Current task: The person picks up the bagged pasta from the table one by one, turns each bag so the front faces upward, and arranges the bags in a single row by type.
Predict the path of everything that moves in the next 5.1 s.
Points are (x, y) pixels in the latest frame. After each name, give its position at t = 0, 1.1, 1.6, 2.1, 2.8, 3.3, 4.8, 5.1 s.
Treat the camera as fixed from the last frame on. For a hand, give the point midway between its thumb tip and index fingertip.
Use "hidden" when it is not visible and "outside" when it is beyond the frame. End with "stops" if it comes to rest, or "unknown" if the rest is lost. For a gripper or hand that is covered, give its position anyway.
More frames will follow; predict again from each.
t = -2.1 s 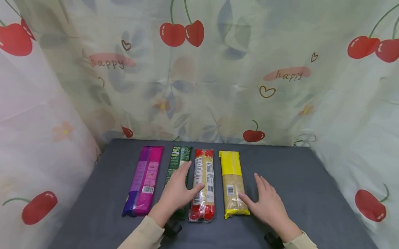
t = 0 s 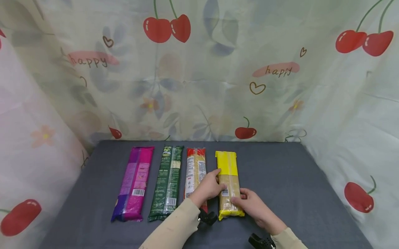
yellow spaghetti bag: (229, 183) (229, 176) (221, 169) (216, 171) (221, 179) (224, 184) (249, 168) (249, 169)
left hand: (223, 174) (224, 166) (218, 160) (212, 160) (217, 163) (218, 167) (244, 188) (245, 190)
right hand: (230, 191) (233, 180) (229, 183) (224, 185) (230, 182) (229, 184) (252, 167) (253, 167)

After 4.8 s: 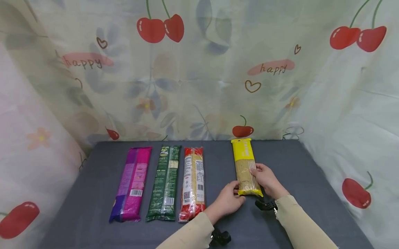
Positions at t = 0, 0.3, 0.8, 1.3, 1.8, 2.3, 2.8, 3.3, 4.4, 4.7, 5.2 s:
red spaghetti bag: (193, 182) (193, 182) (193, 182) (193, 182) (193, 182) (193, 182) (194, 182) (195, 183) (198, 180) (201, 178) (203, 171)
left hand: (241, 187) (242, 189) (224, 177) (193, 165) (191, 162) (192, 162) (192, 161) (193, 161) (192, 157) (193, 156) (195, 156)
right hand: (250, 165) (250, 165) (239, 161) (219, 171) (207, 181) (200, 188) (199, 189) (200, 187) (203, 180) (206, 175) (209, 170)

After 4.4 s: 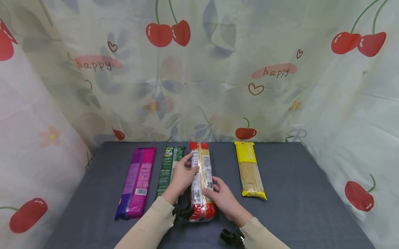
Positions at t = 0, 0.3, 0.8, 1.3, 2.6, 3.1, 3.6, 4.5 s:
red spaghetti bag: (201, 180) (205, 177) (207, 171) (206, 167) (201, 178) (202, 182) (208, 179) (224, 166)
left hand: (196, 157) (197, 157) (199, 156) (199, 157) (194, 159) (195, 161) (202, 162) (219, 168)
right hand: (206, 180) (209, 175) (212, 170) (210, 175) (209, 179) (208, 181) (213, 178) (226, 165)

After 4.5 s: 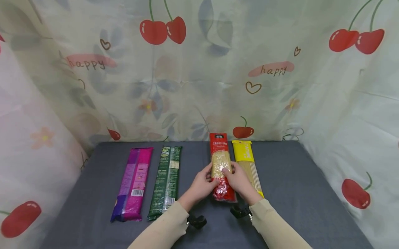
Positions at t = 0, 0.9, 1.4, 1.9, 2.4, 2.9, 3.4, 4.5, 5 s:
left hand: (216, 168) (217, 182) (215, 181) (215, 182) (214, 185) (188, 176) (167, 169) (165, 159) (165, 160)
right hand: (223, 165) (223, 169) (223, 168) (223, 169) (222, 168) (213, 164) (200, 169) (174, 188) (173, 190)

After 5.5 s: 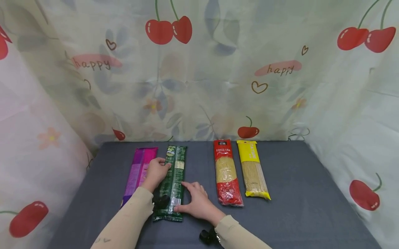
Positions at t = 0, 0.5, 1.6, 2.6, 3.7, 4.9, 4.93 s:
green Olivoila spaghetti bag: (172, 182) (173, 183) (178, 179) (186, 171) (180, 164) (178, 177) (178, 179)
left hand: (170, 160) (172, 158) (173, 154) (176, 155) (172, 152) (169, 155) (169, 155)
right hand: (178, 191) (180, 190) (186, 179) (193, 173) (183, 178) (189, 181) (189, 182)

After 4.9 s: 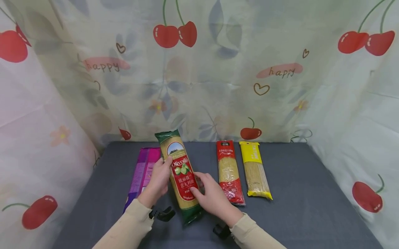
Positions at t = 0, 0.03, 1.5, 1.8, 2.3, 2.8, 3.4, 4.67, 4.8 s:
green Olivoila spaghetti bag: (181, 175) (181, 176) (194, 174) stops
left hand: (173, 153) (173, 154) (190, 167) (194, 175) (194, 172) (193, 174) (193, 179) stops
right hand: (192, 179) (192, 180) (200, 179) stops

